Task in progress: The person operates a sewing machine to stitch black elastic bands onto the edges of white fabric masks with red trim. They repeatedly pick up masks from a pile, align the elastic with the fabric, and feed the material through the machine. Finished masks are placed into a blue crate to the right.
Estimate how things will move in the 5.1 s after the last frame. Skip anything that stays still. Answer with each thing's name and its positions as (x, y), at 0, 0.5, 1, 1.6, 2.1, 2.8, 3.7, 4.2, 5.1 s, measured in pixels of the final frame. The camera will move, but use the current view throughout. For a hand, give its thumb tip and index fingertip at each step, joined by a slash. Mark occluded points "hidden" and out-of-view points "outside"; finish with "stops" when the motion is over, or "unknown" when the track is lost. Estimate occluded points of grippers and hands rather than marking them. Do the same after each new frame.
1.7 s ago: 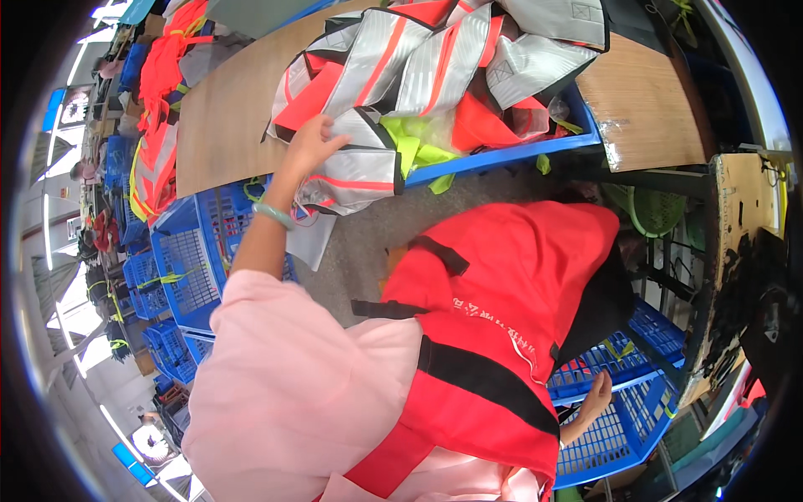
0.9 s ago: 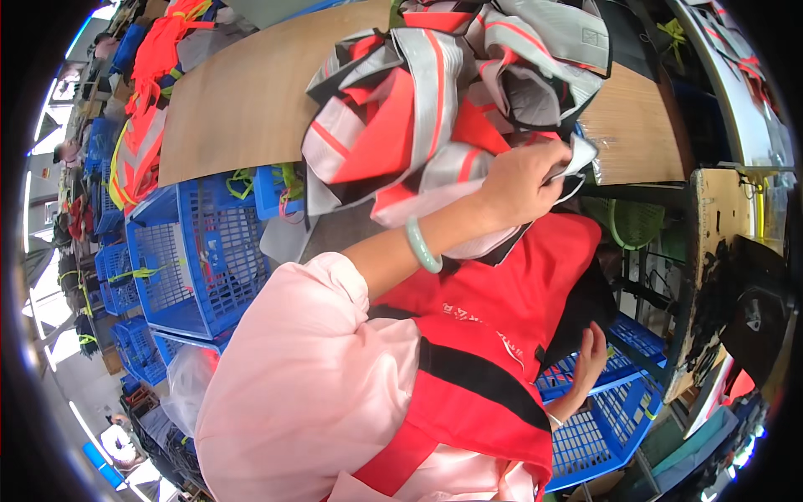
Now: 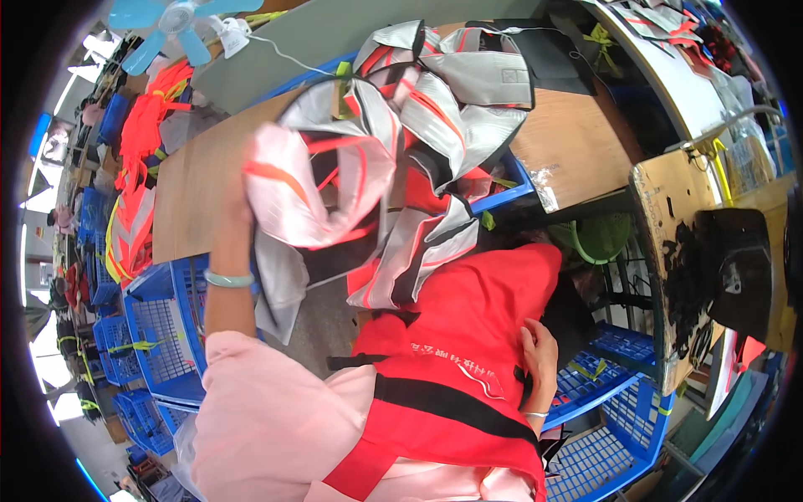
grey and red fabric piece with black trim: (320, 182) (576, 144) (586, 274) (616, 282) (637, 269) (644, 266) (611, 277) (601, 308) (638, 293)
left hand: (245, 142)/(269, 140) outside (627, 309)/(633, 275) (693, 285)/(686, 281) (711, 263)/(700, 267) (713, 257)/(709, 256) (664, 258)/(659, 251) (648, 289)/(656, 283) (700, 256)/(693, 246)
right hand: (525, 330)/(529, 322) (565, 331)/(619, 302) (604, 343)/(611, 338) (699, 322)/(694, 318) (710, 302)/(701, 302) (718, 299)/(711, 299) (660, 310)/(659, 299) (657, 323)/(660, 319) (705, 301)/(699, 295)

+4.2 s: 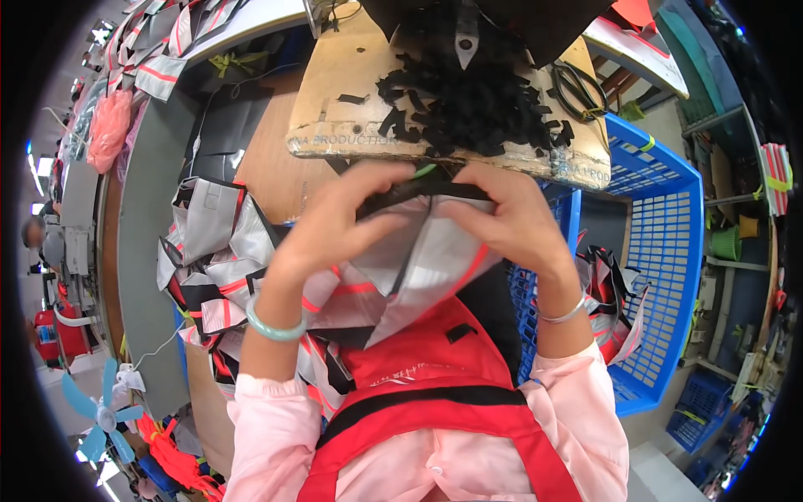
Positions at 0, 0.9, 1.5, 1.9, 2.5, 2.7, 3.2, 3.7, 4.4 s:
grey and red fabric piece with black trim: (408, 264) (422, 194) (393, 190) (395, 193) (405, 183) (405, 184) (409, 182) (395, 258) (423, 244)
left hand: (398, 210)/(404, 185) (406, 87)/(399, 86) (403, 121)/(405, 105) (416, 113)/(414, 97) (426, 95)/(421, 82) (425, 88)/(426, 80) (415, 89)/(415, 83) (451, 175)/(461, 148) (418, 144)/(404, 144)
right hand: (453, 210)/(460, 191) (478, 95)/(475, 94) (489, 159)/(476, 161) (475, 107)/(474, 104) (473, 84)/(469, 88) (478, 78)/(471, 81) (495, 78)/(494, 87) (403, 234)/(400, 223) (503, 146)/(500, 140)

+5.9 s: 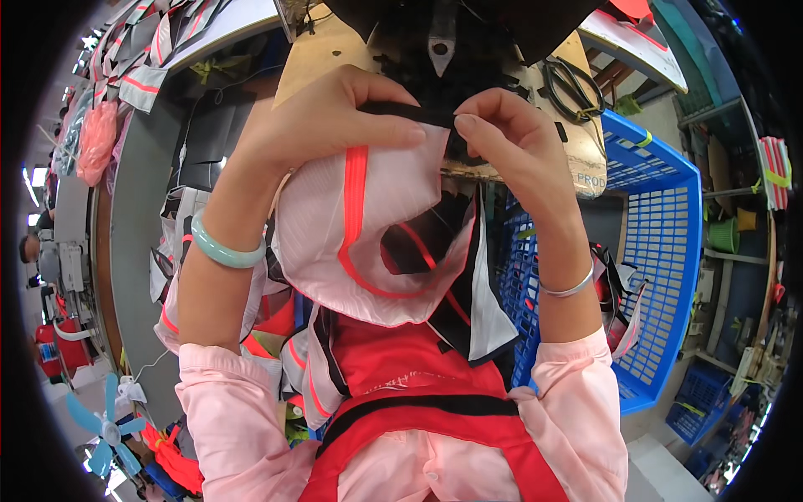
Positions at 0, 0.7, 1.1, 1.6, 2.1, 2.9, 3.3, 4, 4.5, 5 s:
grey and red fabric piece with black trim: (383, 232) (384, 207) (389, 203) (376, 250) (412, 296) (443, 233) (434, 194) (429, 215) (433, 258) (419, 225)
left hand: (410, 138)/(404, 121) (405, 89)/(405, 88) (402, 83)/(413, 84) (424, 154)/(422, 145) (370, 287)/(370, 267) (403, 134)/(402, 130) (391, 86)/(396, 88) (385, 91)/(388, 92) (418, 159)/(415, 150) (428, 100)/(418, 96)
right hand: (460, 122)/(456, 118) (462, 83)/(456, 91) (462, 80)/(450, 85) (402, 239)/(398, 227) (425, 262)/(426, 260) (486, 135)/(485, 142) (468, 90)/(469, 102) (470, 135)/(474, 141) (468, 134)/(472, 130) (468, 89)/(461, 98)

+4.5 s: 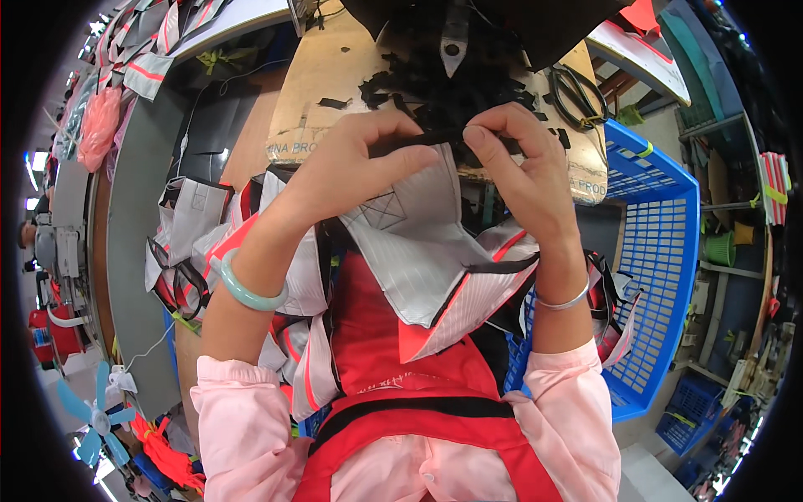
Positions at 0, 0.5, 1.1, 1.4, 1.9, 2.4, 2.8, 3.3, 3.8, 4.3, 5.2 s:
grey and red fabric piece with black trim: (433, 257) (421, 229) (417, 221) (426, 289) (474, 313) (492, 326) (498, 266) (484, 245) (480, 236) (555, 315) (607, 316)
grey and red fabric piece with black trim: (299, 270) (299, 270) (299, 270) (299, 270) (312, 295) (337, 365) (369, 248) (362, 207) (363, 207) (390, 264) (436, 268)
left hand: (423, 158)/(419, 150) (435, 100)/(425, 97) (418, 80)/(418, 73) (450, 161)/(441, 150) (355, 258)/(348, 233) (378, 255)/(365, 243) (405, 95)/(405, 105) (388, 69)/(394, 74) (383, 56)/(393, 61) (386, 171)/(390, 159) (380, 155)/(382, 142)
right hand: (473, 136)/(477, 132) (475, 91)/(467, 100) (510, 63)/(493, 69) (410, 249)/(411, 232) (415, 247)/(415, 235) (491, 259)/(489, 241) (488, 118)/(485, 121) (474, 93)/(468, 95) (476, 82)/(469, 82) (734, 301)/(728, 279) (440, 164)/(443, 157)

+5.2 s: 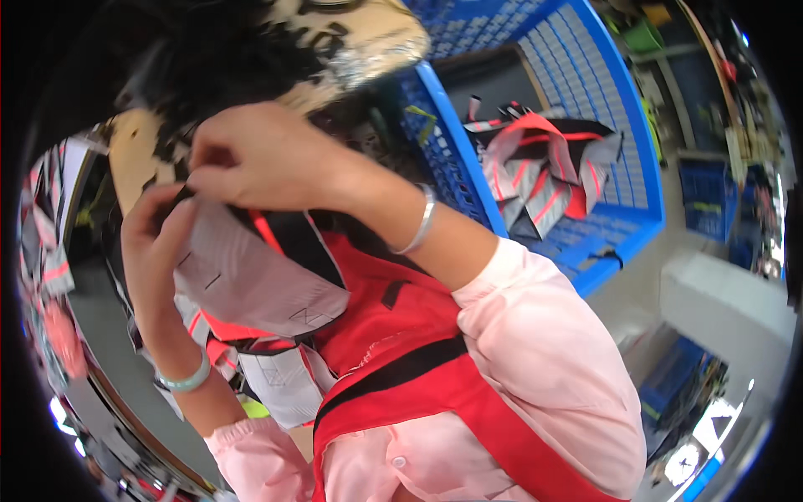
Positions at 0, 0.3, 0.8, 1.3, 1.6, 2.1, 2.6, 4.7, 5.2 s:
grey and red fabric piece with black trim: (257, 276) (250, 271) (157, 298) (148, 276) (150, 273) (224, 329) (245, 358) (155, 311) (140, 298)
left hand: (184, 206)/(183, 192) (181, 201)/(177, 189) (167, 156)/(174, 146) (159, 130)/(167, 116) (149, 125)/(160, 112) (254, 182)/(264, 163) (324, 295)/(303, 263) (150, 163)/(165, 173) (135, 160)/(155, 157)
right hand: (204, 183)/(214, 166) (196, 170)/(203, 157) (191, 115)/(201, 118) (180, 87)/(187, 99) (179, 77)/(179, 88) (242, 264)/(224, 252) (324, 281)/(312, 276) (212, 139)/(228, 137) (208, 142)/(233, 141)

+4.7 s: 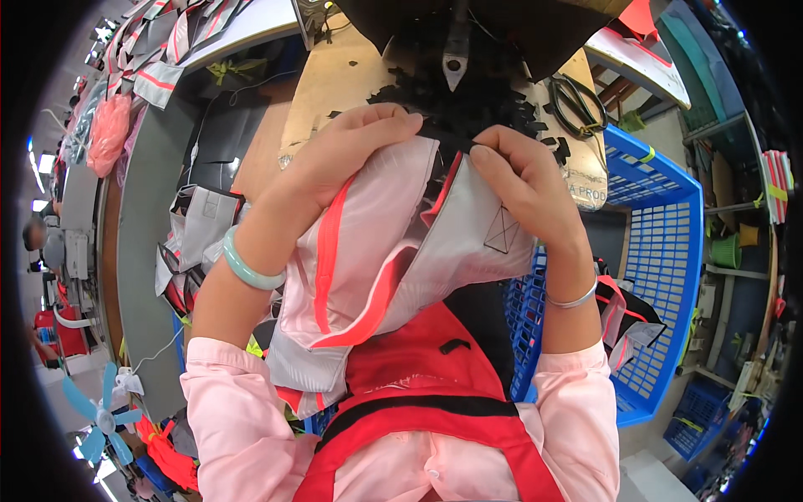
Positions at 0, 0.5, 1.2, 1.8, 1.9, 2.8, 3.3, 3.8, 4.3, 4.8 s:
grey and red fabric piece with black trim: (401, 238) (398, 227) (401, 215) (408, 210) (408, 211) (388, 270) (389, 227) (391, 218) (406, 259) (457, 338)
left hand: (417, 116)/(414, 134) (403, 99)/(410, 113) (406, 81)/(413, 80) (404, 73)/(413, 70) (396, 77)/(407, 74) (439, 184)/(430, 161) (431, 118)/(427, 114) (432, 96)/(429, 86) (446, 179)/(450, 162) (459, 295)/(453, 288)
right hand: (479, 155)/(478, 160) (478, 155)/(481, 166) (476, 114)/(474, 126) (481, 104)/(476, 110) (485, 109)/(480, 114) (476, 174)/(475, 160) (470, 109)/(469, 117) (473, 88)/(465, 95) (442, 205)/(440, 184) (484, 283)/(507, 234)

